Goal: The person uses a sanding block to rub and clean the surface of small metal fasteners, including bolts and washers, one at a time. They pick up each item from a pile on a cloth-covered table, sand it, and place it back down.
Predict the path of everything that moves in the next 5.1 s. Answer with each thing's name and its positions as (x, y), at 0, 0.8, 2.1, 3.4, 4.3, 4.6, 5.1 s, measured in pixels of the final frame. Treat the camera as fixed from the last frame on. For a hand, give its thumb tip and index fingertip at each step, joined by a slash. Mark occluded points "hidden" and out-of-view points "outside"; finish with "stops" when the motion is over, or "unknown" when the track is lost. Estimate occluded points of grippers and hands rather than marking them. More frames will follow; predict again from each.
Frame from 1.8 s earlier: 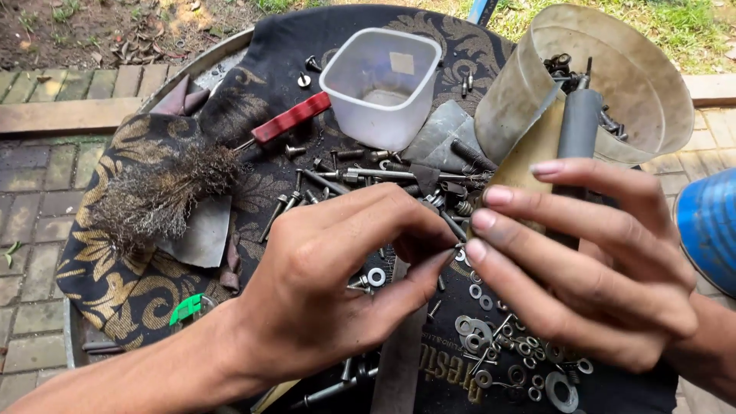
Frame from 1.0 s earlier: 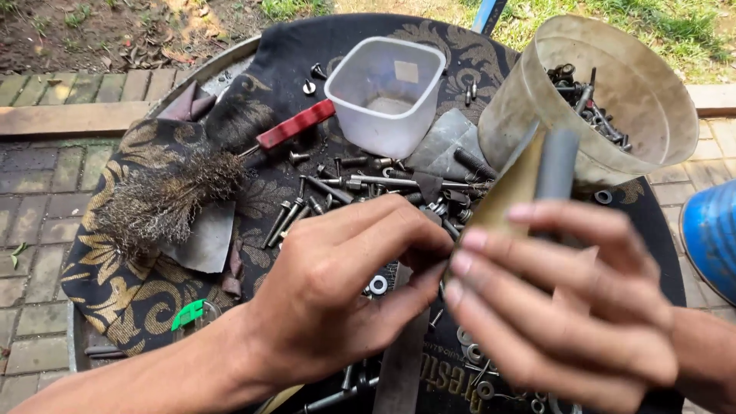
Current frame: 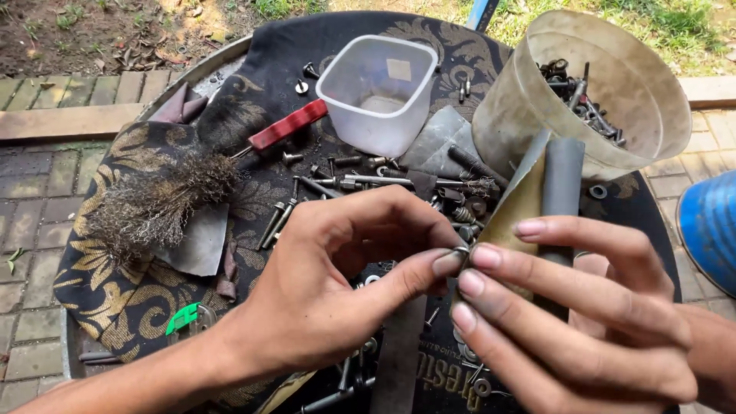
rolled sheet of sandpaper: (538, 209) (556, 178) (515, 234) (519, 226) (515, 205) (533, 232) (520, 191)
small metal washer: (461, 252) (460, 249) (435, 252) (440, 243) (441, 218) (448, 232) (452, 238)
left hand: (452, 266)/(454, 248) (456, 264)/(452, 251) (436, 261)/(435, 252) (436, 254)/(431, 245) (435, 226)/(434, 223) (445, 238)/(440, 231) (443, 239)/(444, 234)
right hand: (489, 314)/(458, 326) (491, 273)/(468, 267) (466, 241)/(440, 246) (464, 225)/(444, 233) (476, 209)/(475, 202) (474, 224)/(506, 200) (486, 267)/(472, 246)

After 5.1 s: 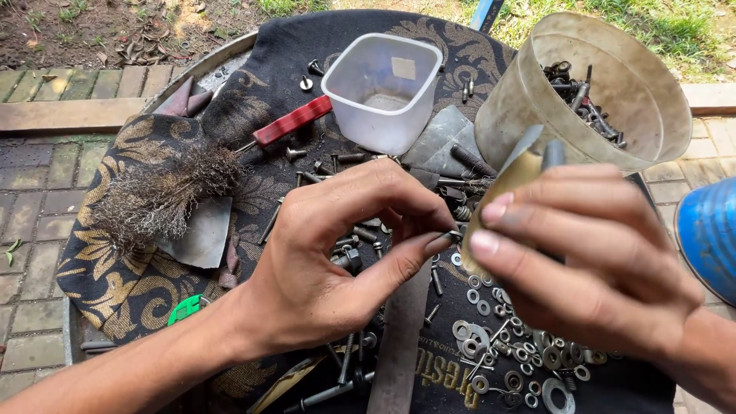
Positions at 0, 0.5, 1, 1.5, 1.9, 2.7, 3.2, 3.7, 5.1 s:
rolled sheet of sandpaper: (523, 190) (538, 190) (553, 182) (553, 191) (567, 178) (552, 175) (532, 203) (528, 224) (493, 205)
small metal washer: (455, 235) (455, 234) (455, 233) (455, 227) (457, 230) (442, 226) (447, 225) (452, 245) hidden
left hand: (447, 235)/(447, 230) (441, 233)/(452, 226) (445, 245)/(446, 231) (442, 236)/(442, 234) (444, 238)/(437, 240) (434, 232)/(441, 236) (436, 231)/(433, 235) (447, 252)/(446, 248) (342, 273)/(337, 275)
right hand: (488, 265)/(475, 243) (464, 288)/(459, 271) (468, 276)/(449, 272) (449, 268)/(438, 279) (466, 239)/(463, 257) (516, 228)/(509, 207) (514, 215)/(498, 211) (440, 255)/(446, 226) (439, 240)/(436, 225)

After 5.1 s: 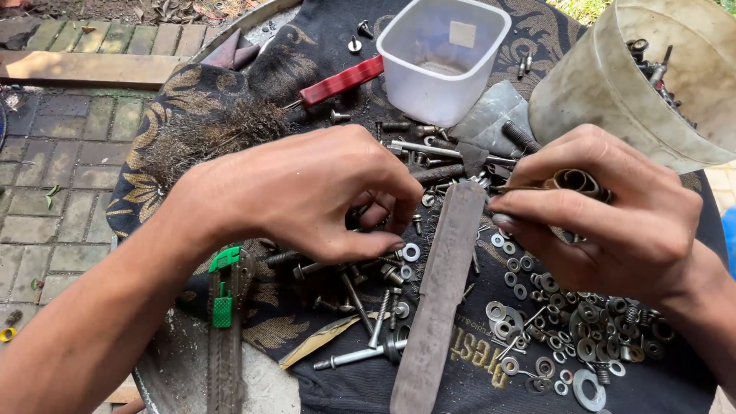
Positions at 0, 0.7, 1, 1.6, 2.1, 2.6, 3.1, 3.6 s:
rolled sheet of sandpaper: (563, 184) (570, 168) (581, 204) (703, 190) (680, 193) (674, 193) (677, 195) (690, 189)
left hand: (390, 241)/(384, 241) (385, 249)/(394, 251) (408, 273)/(393, 267) (525, 268)/(516, 278) (526, 271)/(530, 270) (552, 282)/(528, 280) (534, 251)/(598, 255) (609, 266)/(629, 265)
right hand: (498, 216)/(494, 200) (505, 203)/(509, 197) (529, 252)/(517, 236) (632, 206)/(619, 191) (608, 213)/(598, 199) (608, 213)/(595, 199) (615, 218)/(599, 201) (623, 213)/(608, 197)

